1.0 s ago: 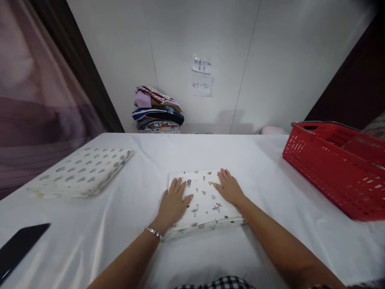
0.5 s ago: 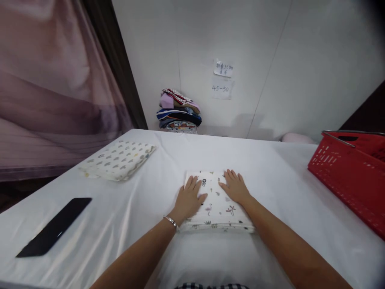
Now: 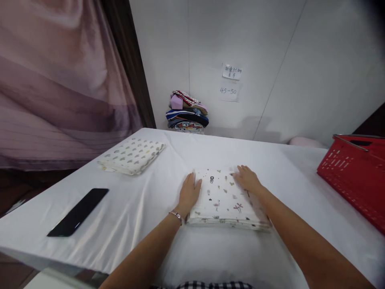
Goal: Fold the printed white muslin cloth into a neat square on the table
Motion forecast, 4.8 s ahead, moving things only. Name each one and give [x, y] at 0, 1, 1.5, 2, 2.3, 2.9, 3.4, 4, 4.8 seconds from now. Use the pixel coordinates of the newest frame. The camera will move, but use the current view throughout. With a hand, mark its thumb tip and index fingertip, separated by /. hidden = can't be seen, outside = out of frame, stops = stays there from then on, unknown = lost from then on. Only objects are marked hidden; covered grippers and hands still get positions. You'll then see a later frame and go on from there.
printed white muslin cloth: [226, 197] [225, 180] stops
left hand: [200, 180]/[194, 173] [203, 169]/[194, 168] [196, 180]/[191, 172] [193, 192]/[190, 191] [192, 191]/[192, 192] stops
right hand: [234, 174]/[237, 167] [248, 178]/[256, 173] [255, 190]/[257, 179] [201, 191]/[198, 191] [198, 190]/[196, 191] [196, 191]/[195, 192] [196, 190]/[196, 192] [198, 190]/[198, 193] [197, 193]/[197, 193]

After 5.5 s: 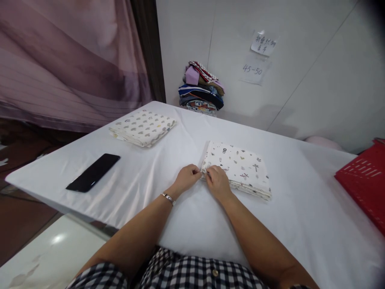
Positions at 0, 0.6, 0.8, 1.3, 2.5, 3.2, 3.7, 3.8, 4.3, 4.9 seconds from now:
left hand: [200, 174]/[199, 177] [202, 174]/[200, 176] [204, 180]/[201, 176] [199, 177]/[199, 178] [201, 171]/[196, 179] [202, 171]/[197, 179] [202, 170]/[198, 177] [201, 170]/[199, 173] [206, 168]/[202, 164] [211, 174]/[213, 168]
right hand: [207, 173]/[206, 174] [208, 172]/[207, 173] [208, 172]/[207, 173] [207, 172]/[206, 173] [206, 175]/[205, 176] [209, 180]/[205, 176] [268, 193]/[262, 190] [273, 192]/[267, 189] [264, 186]/[267, 179] [270, 197]/[265, 193]

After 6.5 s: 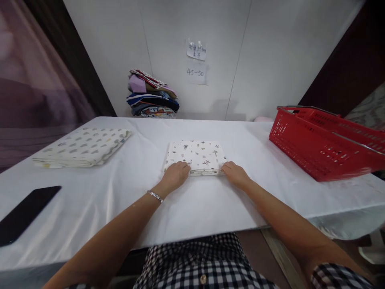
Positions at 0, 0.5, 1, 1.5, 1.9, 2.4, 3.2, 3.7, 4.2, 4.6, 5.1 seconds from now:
left hand: [187, 172]/[188, 173] [185, 176]/[190, 172] [186, 176]/[188, 173] [194, 184]/[198, 170] [196, 185]/[199, 171] [182, 168]/[178, 159] [175, 148]/[170, 151] [172, 148]/[169, 153] [173, 146]/[170, 147] [178, 149]/[176, 145] [172, 153]/[168, 155]
right hand: [224, 172]/[221, 172] [224, 173]/[219, 171] [215, 180]/[205, 172] [212, 178]/[205, 169] [209, 167]/[212, 159] [207, 155]/[211, 146] [208, 155]/[212, 148] [208, 155]/[212, 148] [206, 148]/[211, 142] [206, 150]/[211, 145] [221, 158]/[225, 152]

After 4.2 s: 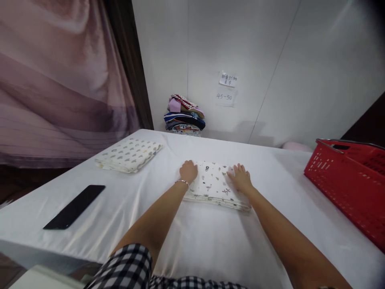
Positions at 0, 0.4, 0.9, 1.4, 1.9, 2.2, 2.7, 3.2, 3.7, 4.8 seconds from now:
left hand: [196, 165]/[193, 165] [200, 169]/[198, 164] [194, 172]/[190, 172] [196, 184]/[190, 180] [191, 190]/[185, 195] [193, 192]/[186, 196] [191, 193]/[186, 196] [188, 194]/[186, 194] [190, 195]/[186, 187] [207, 203]/[207, 190]
right hand: [228, 172]/[234, 166] [227, 174]/[233, 168] [243, 187]/[248, 180] [247, 193]/[251, 185] [252, 199]/[254, 190] [251, 201]/[251, 193] [251, 201]/[251, 194] [249, 196]/[253, 189] [249, 198]/[252, 187] [231, 210]/[229, 195]

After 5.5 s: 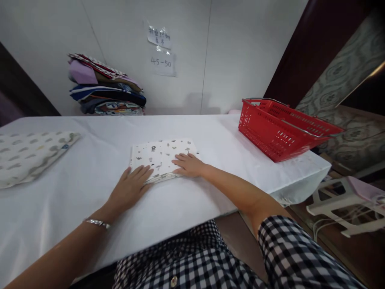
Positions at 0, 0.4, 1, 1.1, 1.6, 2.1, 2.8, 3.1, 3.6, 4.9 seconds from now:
left hand: [151, 183]/[154, 171] [148, 185]/[154, 173] [155, 183]/[159, 170] [156, 184]/[162, 172] [159, 175]/[161, 175] [160, 174]/[160, 178] [160, 175]/[161, 177] [160, 177]/[163, 175] [160, 178]/[162, 178] [157, 177]/[155, 178]
right hand: [174, 172]/[172, 162] [172, 181]/[167, 168] [191, 175]/[184, 166] [189, 176]/[182, 168] [185, 169]/[180, 171] [184, 170]/[184, 174] [189, 170]/[184, 173] [185, 172]/[181, 172] [180, 174]/[174, 170] [204, 167]/[199, 165]

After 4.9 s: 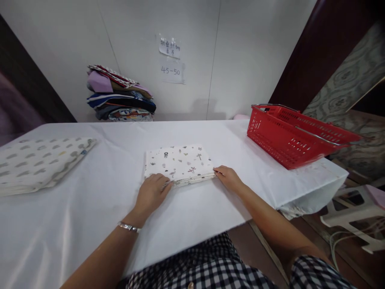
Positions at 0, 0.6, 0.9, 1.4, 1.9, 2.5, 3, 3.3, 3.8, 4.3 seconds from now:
left hand: [172, 183]/[170, 184] [212, 175]/[211, 175] [212, 175]/[210, 174] [212, 174]/[211, 173] [213, 173]/[212, 173] [211, 173]/[213, 174] [208, 173]/[211, 174] [213, 173]/[212, 173] [213, 173]/[214, 176] [212, 173]/[213, 172]

